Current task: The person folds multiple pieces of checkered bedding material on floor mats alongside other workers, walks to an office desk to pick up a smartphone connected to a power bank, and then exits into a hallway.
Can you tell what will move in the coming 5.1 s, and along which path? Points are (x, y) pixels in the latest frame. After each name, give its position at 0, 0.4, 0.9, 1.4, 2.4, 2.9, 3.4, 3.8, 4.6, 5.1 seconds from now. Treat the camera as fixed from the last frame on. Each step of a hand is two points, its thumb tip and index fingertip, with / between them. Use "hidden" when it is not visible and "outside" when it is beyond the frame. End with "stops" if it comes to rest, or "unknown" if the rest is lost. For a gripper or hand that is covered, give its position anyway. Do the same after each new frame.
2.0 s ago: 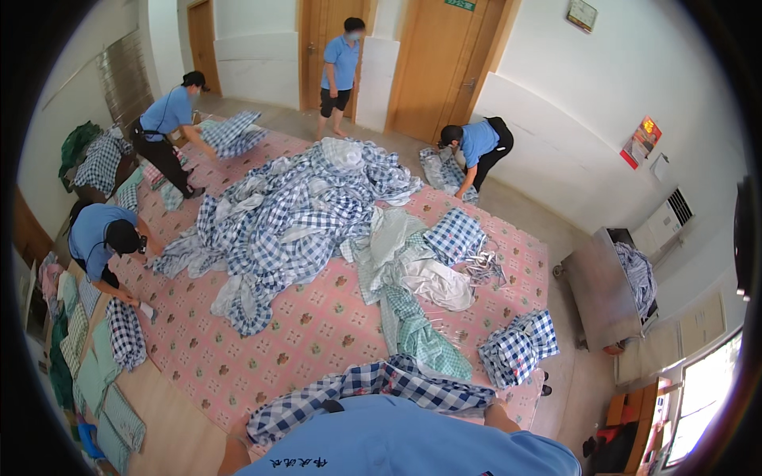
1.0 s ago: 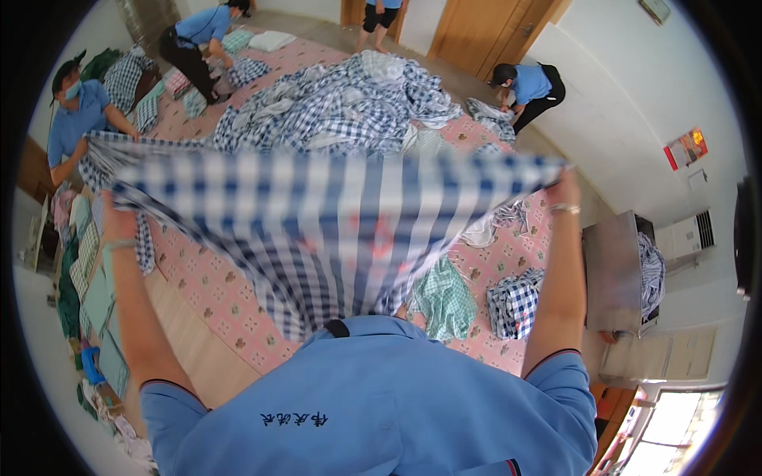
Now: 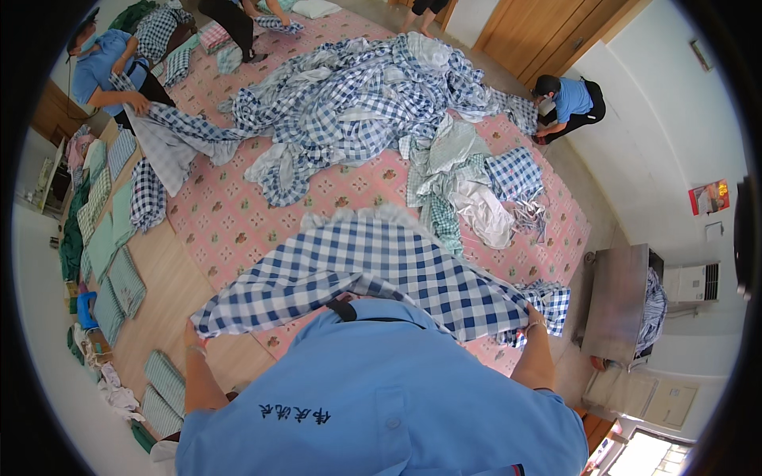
navy and white checkered sheet with red print: (363, 264) (382, 289) (381, 278) (353, 137) (367, 228) (314, 192) (287, 186) (283, 214) (278, 222) (281, 202)
left hand: (186, 320)/(196, 317) (239, 307)/(238, 315) (225, 290)/(240, 296) (68, 169)/(82, 153) (205, 319)/(199, 319) (165, 247)/(160, 250) (179, 213)/(166, 219) (255, 259)/(258, 263) (301, 264)/(309, 277) (245, 257)/(253, 255)
right hand: (525, 300)/(521, 309) (494, 328)/(499, 327) (485, 323)/(490, 317) (616, 146)/(612, 147) (541, 248)/(545, 244) (467, 157)/(465, 153) (396, 152)/(404, 141) (326, 187)/(324, 177) (284, 172)/(287, 168) (326, 175)/(328, 183)

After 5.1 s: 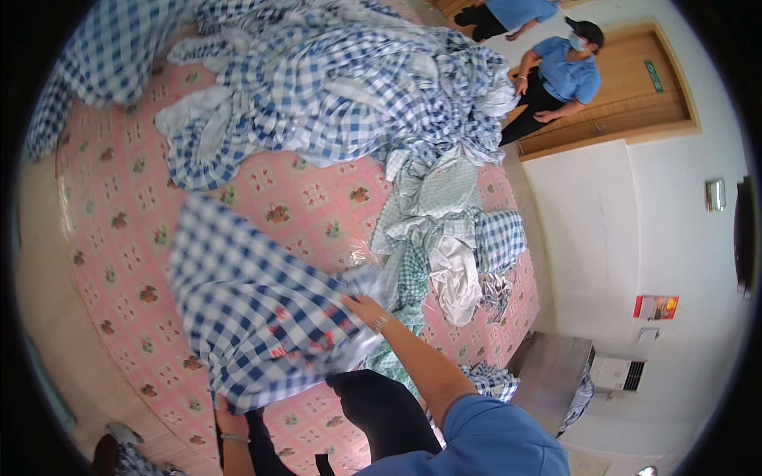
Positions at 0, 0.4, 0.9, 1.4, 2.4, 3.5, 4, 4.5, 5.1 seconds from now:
navy and white checkered sheet with red print: (272, 315) (332, 434) (373, 447) (384, 284) (497, 264) (282, 331) (272, 292) (275, 296) (280, 399)
left hand: (219, 394)/(228, 383) outside/(202, 461) unknown
right hand: (349, 296)/(348, 298) (445, 402)/(429, 400) (524, 343)/(507, 339) (499, 378)/(485, 372) (597, 263)/(607, 230) (383, 361)/(383, 366) (346, 279)/(352, 269) (330, 295)/(341, 296) (387, 379)/(378, 379)

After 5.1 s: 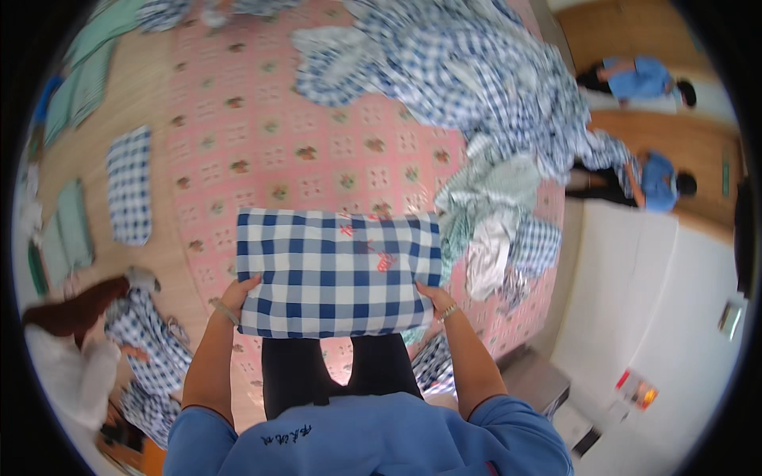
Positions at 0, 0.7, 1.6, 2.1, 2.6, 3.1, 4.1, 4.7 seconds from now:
navy and white checkered sheet with red print: (337, 273) (388, 459) (311, 280) (317, 224) stops
left hand: (259, 277)/(264, 274) outside (382, 406)/(370, 399) (450, 325)/(446, 321) (391, 333)/(384, 330) (528, 265)/(520, 261) (584, 179)/(577, 179) (602, 152)/(596, 150)
right hand: (418, 284)/(410, 286) (571, 459)/(541, 444) (414, 288)/(396, 250) (486, 211)/(485, 205) (532, 274)/(527, 269) (551, 285)/(546, 285) (593, 253)/(588, 254) (640, 172)/(637, 173)

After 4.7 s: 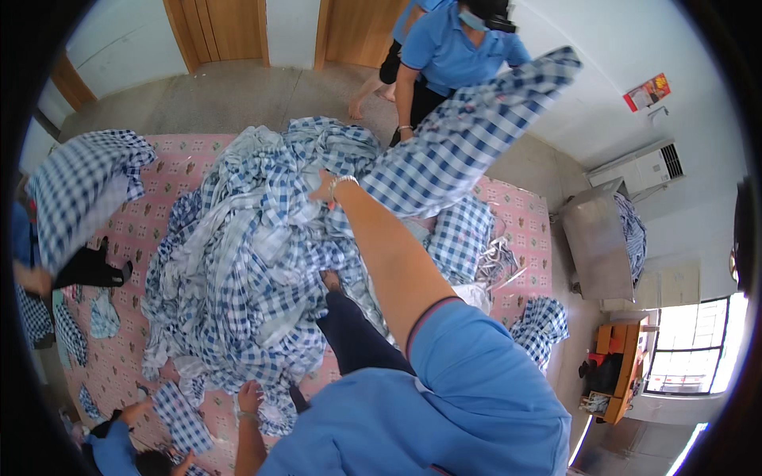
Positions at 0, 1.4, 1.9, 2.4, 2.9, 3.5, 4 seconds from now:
lighter blue and white checkered sheet with red print: (304, 190) (330, 223) (289, 318) (383, 441) (445, 463) outside outside
left hand: (257, 385)/(258, 383) (282, 330)/(292, 332) (279, 343)/(317, 347) (400, 469)/(394, 456) outside outside outside
right hand: (315, 209)/(325, 194) (331, 292)/(334, 291) (330, 462)/(311, 454) (423, 407)/(410, 395) (423, 388)/(421, 381) outside outside

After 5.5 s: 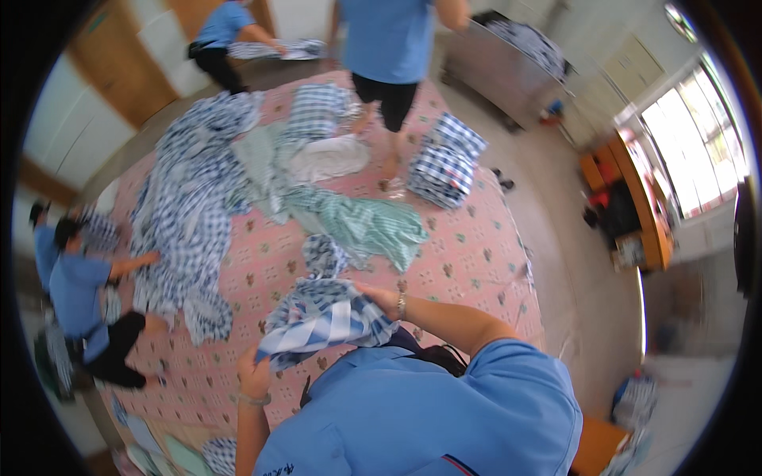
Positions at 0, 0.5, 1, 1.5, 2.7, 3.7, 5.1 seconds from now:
lighter blue and white checkered sheet with red print: (324, 315) (308, 407) (272, 372) (345, 345) (330, 367) (262, 388) (409, 367)
left hand: (268, 356)/(272, 348) (362, 437)/(362, 420) (263, 392)/(250, 371) (282, 421)/(284, 410) outside outside outside
right hand: (356, 286)/(343, 297) (301, 356)/(303, 360) (321, 341)/(302, 342) (480, 291)/(478, 293) (534, 245)/(529, 248) (347, 117)/(340, 118) (488, 225)/(478, 228)

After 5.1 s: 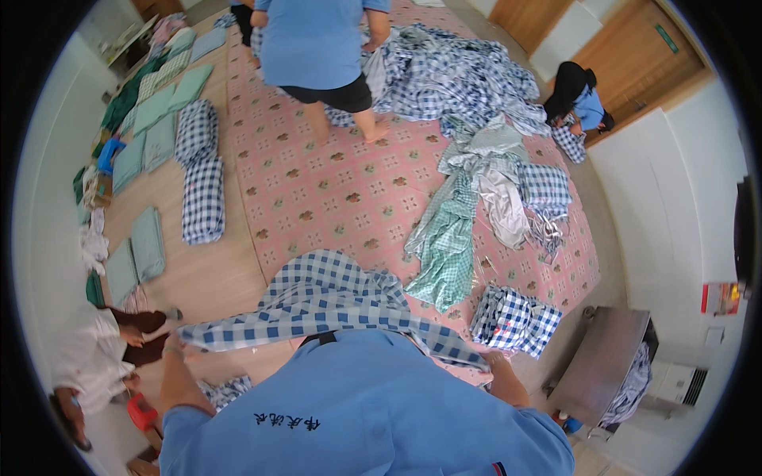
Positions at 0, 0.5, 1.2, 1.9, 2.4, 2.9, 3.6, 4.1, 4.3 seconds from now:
lighter blue and white checkered sheet with red print: (333, 303) (264, 216) (316, 237) (329, 238) (324, 206) (324, 230) (321, 241) (317, 238) (312, 224)
left hand: (172, 322)/(179, 324) (66, 211)/(78, 201) (158, 310)/(156, 311) (166, 281)/(167, 281) (206, 214)/(202, 215) (287, 268)/(289, 270) (335, 291)/(335, 299) (318, 287)/(323, 287) (281, 279)/(287, 279)
right hand: (480, 367)/(476, 358) (612, 157)/(605, 157) (539, 295)/(533, 295) (513, 254)/(513, 253) (466, 192)/(476, 185) (367, 205)/(366, 192) (342, 197)/(344, 194) (339, 211)/(345, 210) (361, 212)/(360, 213)

